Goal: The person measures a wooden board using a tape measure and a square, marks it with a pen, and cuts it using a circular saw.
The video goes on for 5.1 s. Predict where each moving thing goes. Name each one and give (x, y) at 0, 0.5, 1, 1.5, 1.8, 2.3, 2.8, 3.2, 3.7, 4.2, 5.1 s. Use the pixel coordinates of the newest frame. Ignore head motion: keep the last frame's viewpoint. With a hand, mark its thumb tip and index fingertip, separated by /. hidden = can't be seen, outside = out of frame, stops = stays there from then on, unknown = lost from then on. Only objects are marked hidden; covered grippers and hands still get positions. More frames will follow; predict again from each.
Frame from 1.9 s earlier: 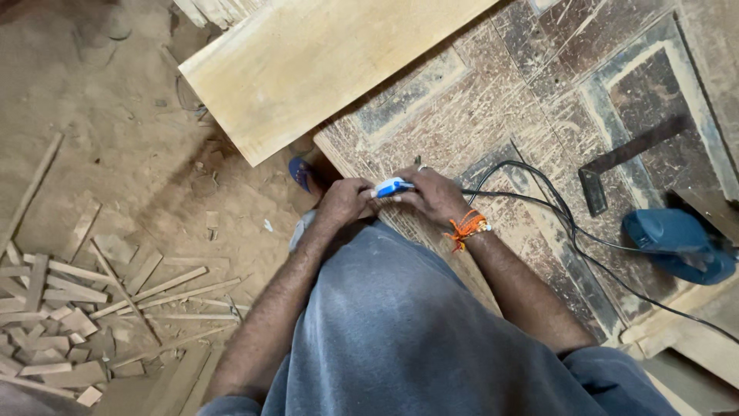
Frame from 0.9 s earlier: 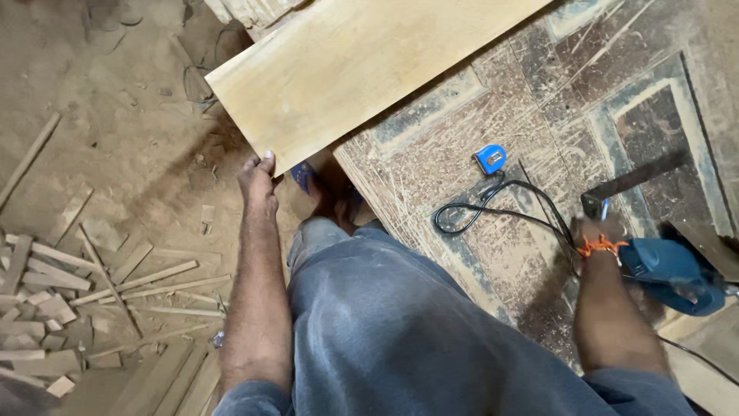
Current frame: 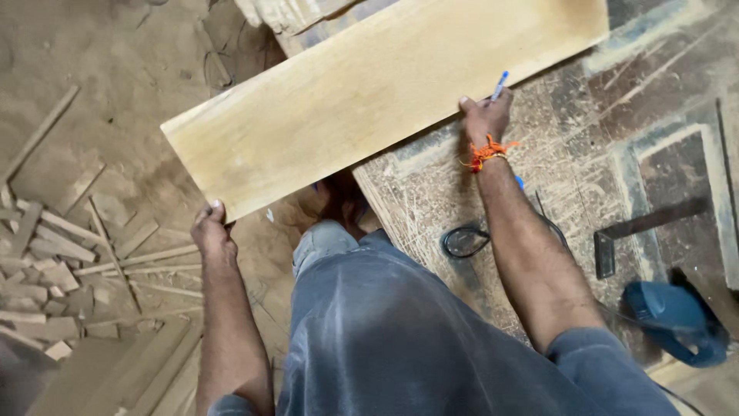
light wooden board: (390, 79) (376, 76) (367, 81) stops
blue pen: (499, 87) (494, 82) (487, 94) (632, 243) (644, 234) (686, 225) (398, 177) (359, 175) (352, 173) stops
metal try square: (637, 223) (637, 223) (637, 223) (637, 223) (661, 218) (644, 211) (353, 131) (336, 124) stops
left hand: (216, 202)/(213, 199) (204, 198)/(203, 194) (199, 199)/(199, 197) (278, 255)/(276, 255) (306, 276)/(297, 270) (394, 244)/(376, 216) (340, 213)/(341, 181) (320, 196)/(308, 167) (310, 187)/(302, 160) stops
right hand: (461, 98)/(489, 90) (458, 93)/(483, 83) (460, 102)/(468, 88) (607, 243)/(622, 238) (616, 241)/(634, 235) (638, 213)/(665, 204) (382, 183)/(380, 169) (352, 162)/(347, 161) (343, 159)/(337, 160) stops

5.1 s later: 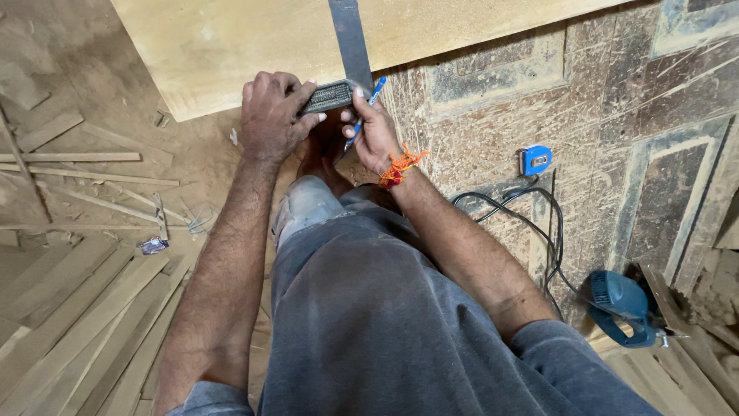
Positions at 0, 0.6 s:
blue pen: (366, 112) (377, 127)
left hand: (320, 121)/(312, 86) (322, 137)/(321, 99)
right hand: (359, 92)/(350, 89) (361, 113)/(354, 109)

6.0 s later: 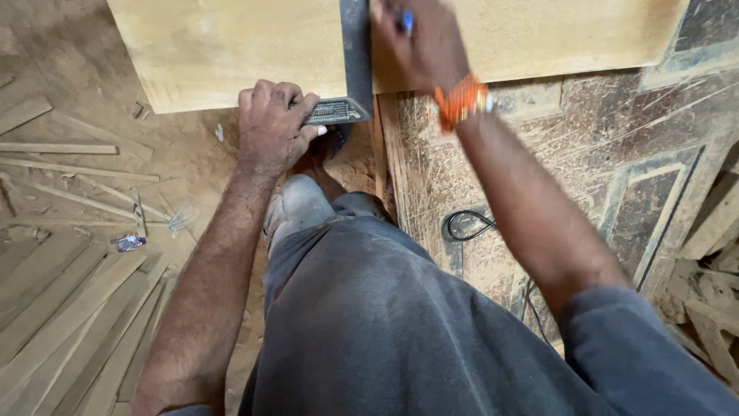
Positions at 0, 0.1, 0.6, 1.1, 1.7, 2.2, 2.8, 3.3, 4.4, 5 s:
blue pen: (405, 22) (401, 100) (400, 171) (400, 201) (410, 141) (410, 140) (410, 140) (409, 136) (412, 115) (410, 91)
metal try square: (357, 55) (356, 53) (356, 119) (333, 120) (376, 37) (378, 43) (382, 45) (380, 47) (365, 50) (368, 47)
left hand: (323, 133)/(316, 100) (322, 130)/(315, 98) (305, 221)/(299, 186) (236, 103)/(242, 119) outside outside outside outside outside outside
right hand: (382, 40)/(384, 32) (388, 99)/(388, 89) (376, 168)/(381, 129) (362, 192)/(372, 177) (365, 129)/(369, 142) (371, 127)/(371, 145) (374, 130)/(370, 138) (373, 129)/(368, 137) (396, 116)/(399, 119) (387, 95)/(392, 90)

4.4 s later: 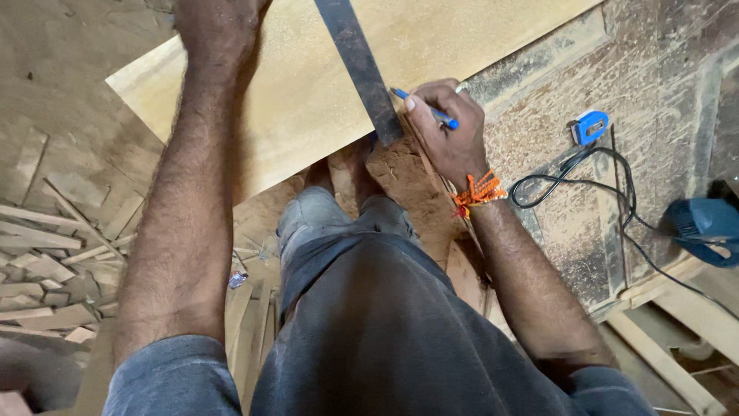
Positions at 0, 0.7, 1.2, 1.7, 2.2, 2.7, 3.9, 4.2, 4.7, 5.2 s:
light wooden board: (398, 25) (398, 25) (398, 25) (398, 25) (398, 25) outside outside outside outside outside
blue pen: (425, 109) (418, 81) (432, 115) (445, 145) (394, 134) (625, 107) (684, 32) stops
metal try square: (352, 46) (358, 37) (354, 35) (352, 30) (348, 62) (630, 64) (655, 25) stops
left hand: outside outside outside outside (281, 28)/(280, 27) (158, 113)/(127, 115) (167, 176)/(182, 160) (172, 127)/(186, 120) (163, 123)/(168, 113) (228, 172)/(238, 166)
right hand: (412, 101)/(417, 102) (395, 80)/(397, 73) unknown

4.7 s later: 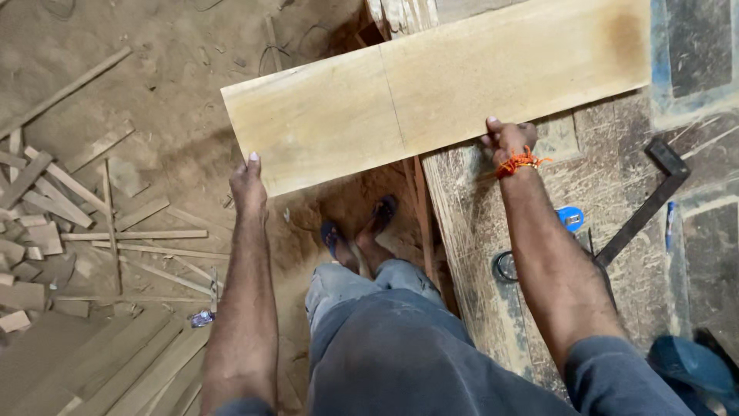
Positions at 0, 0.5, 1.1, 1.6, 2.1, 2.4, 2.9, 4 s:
light wooden board: (445, 89) (453, 69) (453, 69) (453, 69) (453, 69) (453, 69) (453, 69) (461, 104)
teal circular saw: (695, 370) (695, 370) (695, 370) (695, 370) (695, 370) outside outside (541, 247)
left hand: (254, 154)/(259, 150) (278, 208)/(285, 210) (328, 314)/(321, 307) (391, 326)/(384, 312) (395, 355)/(381, 337) (397, 375)/(383, 356) (406, 375)/(391, 359) (301, 226)/(301, 217)
right hand: (492, 119)/(509, 118) (512, 155)/(514, 154) (499, 354)/(497, 348) outside outside outside outside (560, 271)/(568, 270)

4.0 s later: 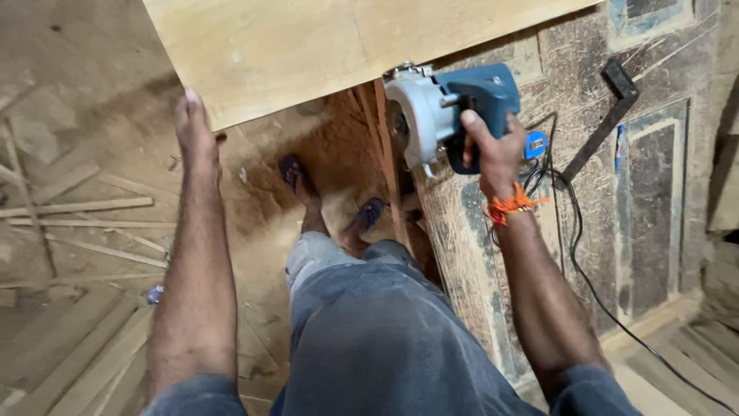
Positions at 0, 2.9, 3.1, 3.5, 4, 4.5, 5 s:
light wooden board: (387, 17) hidden (405, 45) (408, 42) (409, 40) (409, 32) (408, 28)
teal circular saw: (453, 116) (447, 52) (447, 50) (448, 44) (444, 30) (440, 12) outside
right hand: (467, 114)/(475, 118) (467, 26)/(457, 58) (465, 26)/(457, 56) (465, 15)/(456, 48) outside/(452, 35) outside/(446, 18) outside

